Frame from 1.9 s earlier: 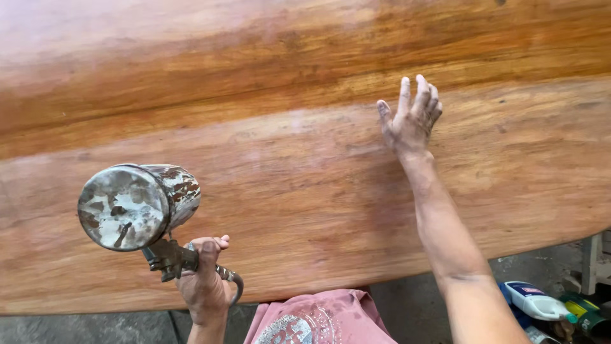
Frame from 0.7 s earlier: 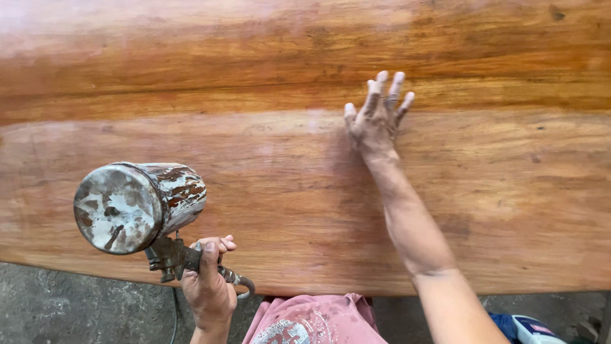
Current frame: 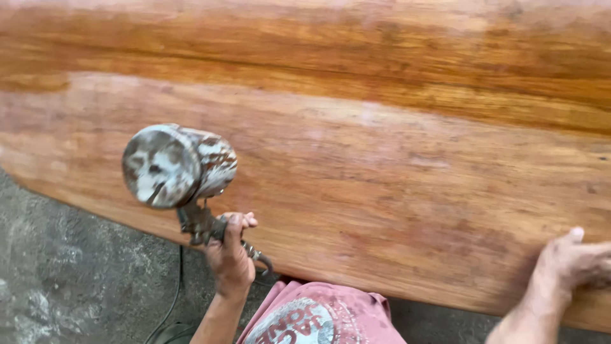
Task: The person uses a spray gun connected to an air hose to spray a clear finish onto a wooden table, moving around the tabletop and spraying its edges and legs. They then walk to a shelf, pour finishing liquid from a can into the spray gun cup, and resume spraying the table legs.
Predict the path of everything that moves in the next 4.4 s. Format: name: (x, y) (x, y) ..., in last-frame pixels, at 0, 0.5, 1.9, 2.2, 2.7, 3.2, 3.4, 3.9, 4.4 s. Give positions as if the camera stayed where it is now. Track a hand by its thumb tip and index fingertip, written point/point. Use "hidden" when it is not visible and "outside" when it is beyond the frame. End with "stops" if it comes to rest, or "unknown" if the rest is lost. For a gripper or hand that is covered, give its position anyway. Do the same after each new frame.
metal spray gun with cup: (189, 191) (132, 238) (315, 276) (341, 264) (233, 315) outside outside outside outside
grey air hose: (268, 268) (211, 327) outside outside outside (260, 305) (213, 309) (238, 331) (391, 340)
left hand: (236, 218)/(243, 224) (181, 271)/(191, 273) (343, 320)/(348, 325) (357, 321)/(362, 324) outside (233, 326)/(231, 326) (195, 329)/(196, 326) (196, 326)/(199, 320) (320, 325)/(320, 317)
right hand: (576, 240)/(573, 236) (253, 262)/(252, 238) outside outside/(406, 324) outside/(235, 321) outside/(180, 336) outside outside outside

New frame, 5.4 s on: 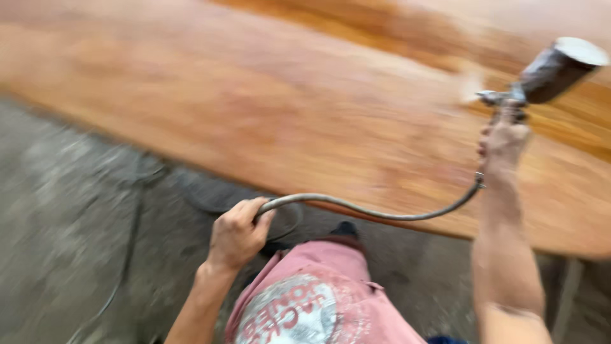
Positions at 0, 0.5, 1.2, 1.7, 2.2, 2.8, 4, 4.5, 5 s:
metal spray gun with cup: (530, 89) outside outside outside (430, 72) outside (407, 81) (191, 1) outside
grey air hose: (329, 200) (93, 189) outside (89, 192) (276, 204) (485, 221) (257, 219) (88, 201) outside
left hand: (270, 213)/(266, 204) (34, 239)/(20, 230) outside (26, 235)/(15, 228) (213, 207)/(209, 196) (424, 209)/(418, 204) (190, 235)/(186, 224) (10, 262)/outside outside
right hand: (517, 97)/(500, 123) (244, 2)/(244, 32) outside outside/(202, 29) (422, 81)/(405, 105) outside (396, 88)/(387, 112) (184, 10)/(190, 41) outside

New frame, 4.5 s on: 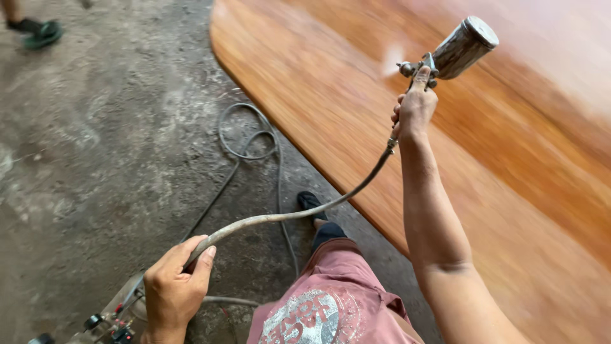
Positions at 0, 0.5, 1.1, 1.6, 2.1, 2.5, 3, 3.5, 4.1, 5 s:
metal spray gun with cup: (441, 63) outside (426, 90) (599, 252) outside outside outside (599, 278) (370, 75) outside
grey air hose: (282, 217) (210, 139) (283, 232) (400, 328) outside outside outside (404, 334) (223, 237) (213, 132)
left hand: (209, 249)/(202, 236) (167, 185)/(156, 176) (234, 229)/(230, 218) (358, 297)/(356, 284) outside outside outside (345, 313)/(345, 306) (131, 246)/(138, 234) (148, 134)/(154, 124)
right hand: (429, 68)/(411, 93) outside (419, 93)/(399, 114) (586, 257)/(547, 263) outside outside outside (577, 278)/(547, 289) (359, 77)/(345, 103) outside

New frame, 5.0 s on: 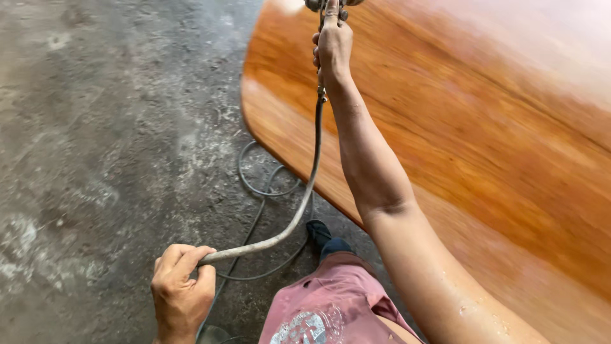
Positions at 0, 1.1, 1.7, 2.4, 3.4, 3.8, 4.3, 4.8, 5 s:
metal spray gun with cup: (334, 6) outside outside outside outside outside outside outside (520, 219)
grey air hose: (272, 242) outside outside outside outside outside outside outside outside
left hand: (205, 262)/(210, 251) outside outside outside outside outside outside outside outside
right hand: (337, 1)/(325, 33) outside outside outside outside outside outside (596, 298)/(567, 302) (506, 222)/(484, 235)

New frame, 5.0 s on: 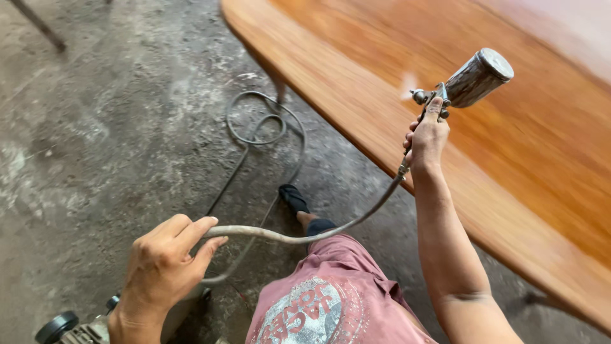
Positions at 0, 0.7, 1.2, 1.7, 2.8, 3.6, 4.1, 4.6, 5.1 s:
metal spray gun with cup: (455, 93) outside (421, 105) (594, 256) hidden (341, 73) (246, 32) (439, 188) outside
grey air hose: (286, 239) (209, 151) (264, 228) (349, 299) outside (247, 250) (230, 230) (287, 253) (402, 323)
left hand: (222, 241)/(214, 221) (175, 157)/(168, 144) (242, 208)/(241, 194) (327, 269)/(331, 254) (463, 339)/(453, 325) (222, 242)/(226, 235) (189, 228)/(191, 221) (273, 221)/(276, 218) (394, 277)/(400, 278)
right hand: (442, 97)/(424, 118) outside/(244, 2) (409, 118)/(389, 132) (574, 259)/(538, 265) outside (324, 85)/(314, 101) (235, 40)/(234, 51) (416, 206)/(399, 216) outside

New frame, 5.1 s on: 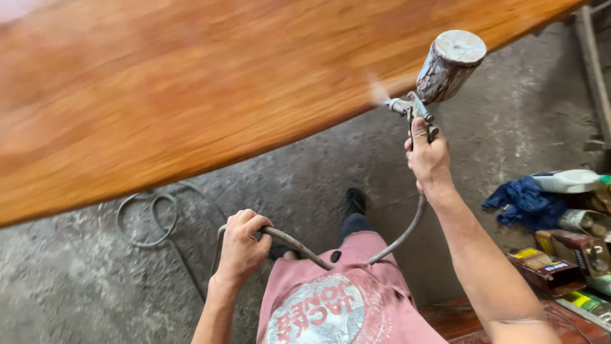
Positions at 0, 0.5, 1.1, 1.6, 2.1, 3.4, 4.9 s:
metal spray gun with cup: (430, 91) outside (433, 83) (324, 85) (73, 154) (18, 251) outside
grey air hose: (305, 250) (437, 191) (373, 220) (248, 253) (110, 302) outside outside
left hand: (266, 232)/(268, 228) (363, 199)/(366, 192) (319, 214)/(313, 209) (193, 279)/(185, 273) outside outside outside
right hand: (418, 119)/(411, 137) outside/(598, 48) (441, 123)/(432, 139) (333, 93)/(333, 114) (88, 191)/(118, 191) outside/(45, 251) outside

